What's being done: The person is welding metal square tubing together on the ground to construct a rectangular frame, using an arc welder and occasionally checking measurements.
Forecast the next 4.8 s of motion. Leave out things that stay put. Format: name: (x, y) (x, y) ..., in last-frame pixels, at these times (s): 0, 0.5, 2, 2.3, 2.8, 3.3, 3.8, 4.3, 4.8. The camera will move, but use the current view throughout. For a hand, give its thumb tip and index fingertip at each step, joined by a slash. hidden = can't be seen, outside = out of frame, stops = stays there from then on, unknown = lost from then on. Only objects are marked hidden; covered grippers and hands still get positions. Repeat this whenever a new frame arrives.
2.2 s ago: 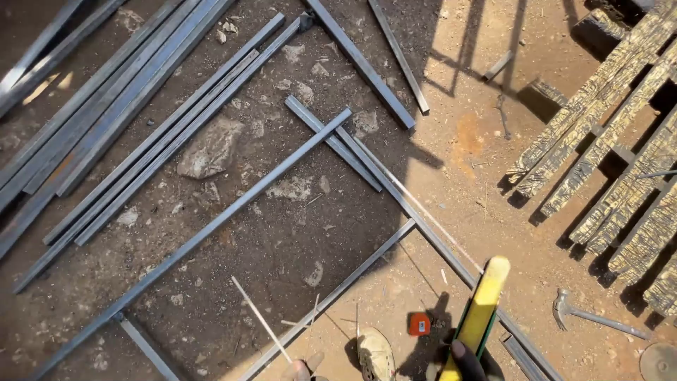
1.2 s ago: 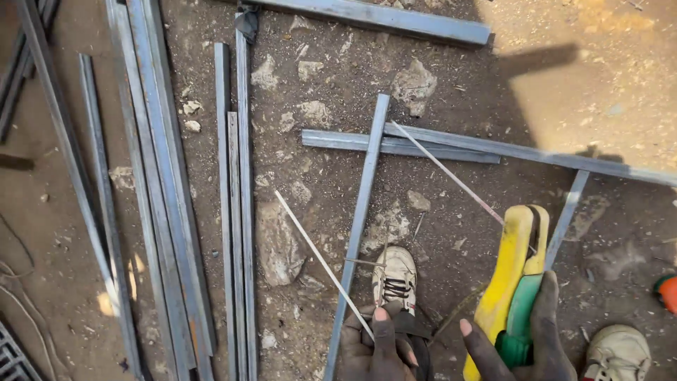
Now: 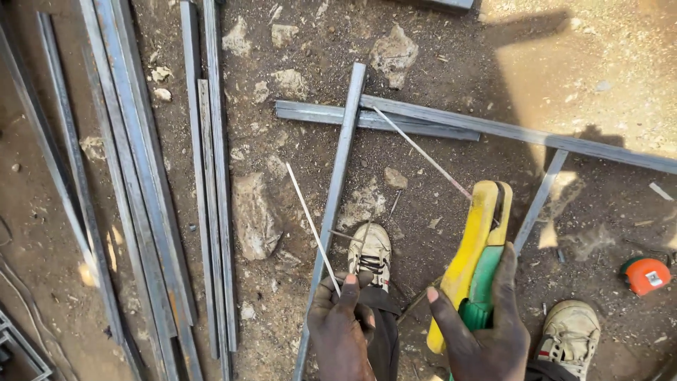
right hand: (436, 292)/(514, 249) (439, 288)/(513, 250) (460, 271)/(500, 242) (456, 269)/(496, 240) (457, 272)/(500, 245) (458, 276)/(501, 249) (455, 276)/(501, 248) (448, 275)/(502, 244) (438, 271)/(500, 243)

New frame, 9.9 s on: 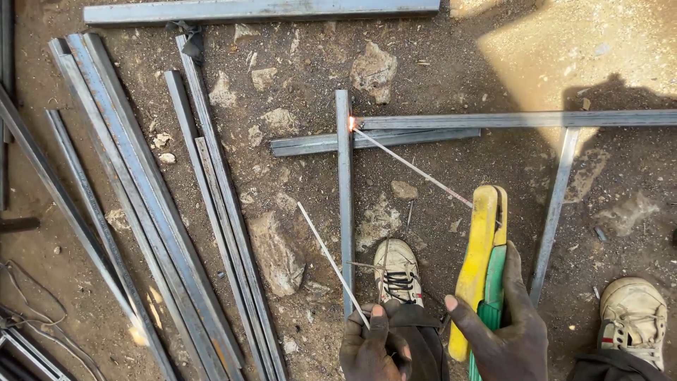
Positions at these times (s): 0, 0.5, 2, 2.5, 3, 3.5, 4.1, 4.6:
yellow and green electrode holder with electrode: (479, 272) (475, 271) (474, 261) (477, 269) (477, 270) (473, 270) (584, 324) outside
thin gray welding rod: (334, 266) (334, 266) (335, 264) (336, 265) (334, 265) (333, 265) (362, 249) (539, 238)
left hand: (377, 309)/(379, 313) (377, 309)/(378, 313) (377, 307)/(380, 312) (378, 309)/(381, 312) (378, 309)/(379, 312) (377, 309)/(378, 314) (401, 292)/(408, 295) (554, 300)/(553, 310)
right hand: (452, 300)/(515, 250) (448, 300)/(510, 246) (444, 289)/(509, 237) (447, 297)/(510, 244) (448, 299)/(512, 249) (445, 300)/(509, 246) (536, 347)/(614, 298) outside

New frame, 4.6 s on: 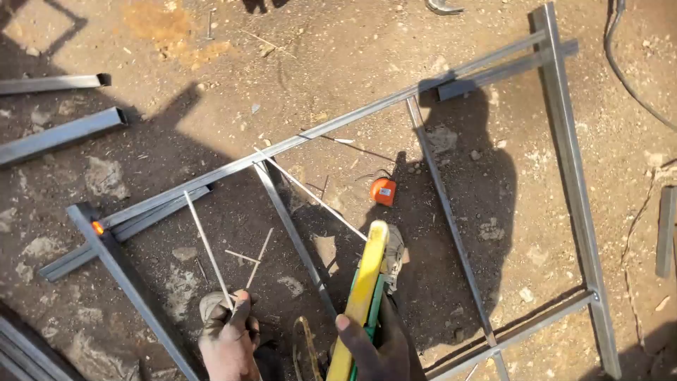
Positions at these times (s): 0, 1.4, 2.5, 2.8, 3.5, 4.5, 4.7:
yellow and green electrode holder with electrode: (363, 302) (463, 204) (418, 213) (415, 216) (408, 213) stops
thin gray welding rod: (210, 256) (380, 88) (384, 74) stops
left hand: (243, 291)/(245, 298) (373, 127)/(370, 123) (364, 110)/(365, 107) (361, 113)/(363, 109) (361, 114)/(361, 110) (363, 113)/(363, 110) (368, 113)/(367, 111)
right hand: (349, 311)/(380, 279) (468, 192)/(467, 220) (403, 200)/(433, 230) (406, 201)/(424, 228) (400, 199)/(415, 225) stops

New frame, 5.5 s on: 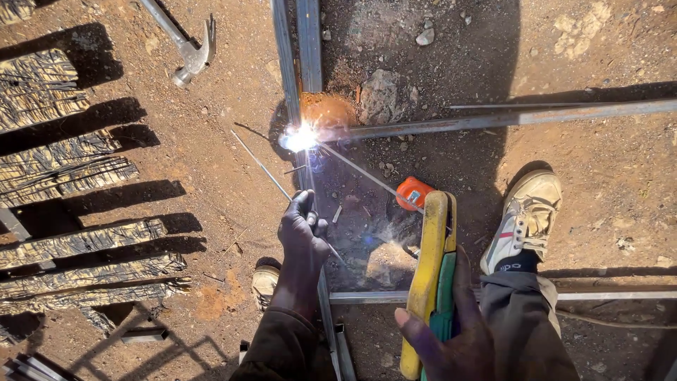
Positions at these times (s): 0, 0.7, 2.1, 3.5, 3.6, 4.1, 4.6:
thin gray welding rod: (282, 189) (280, 192) (266, 162) (273, 160) stops

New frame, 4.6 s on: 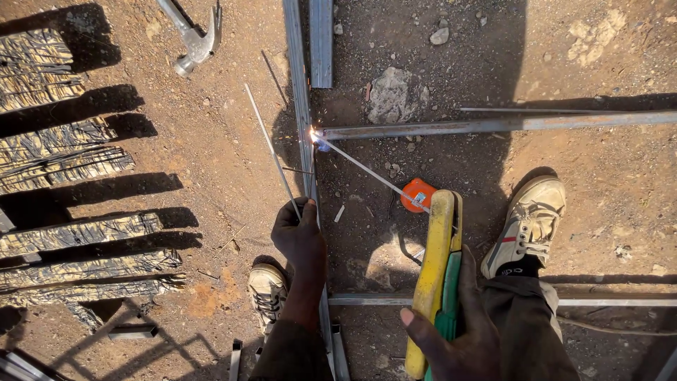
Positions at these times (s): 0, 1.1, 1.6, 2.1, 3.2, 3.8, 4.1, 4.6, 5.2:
thin gray welding rod: (275, 158) (273, 157) (273, 157) (274, 154) (273, 151) (276, 149) (306, 144) (279, 165) (281, 159)

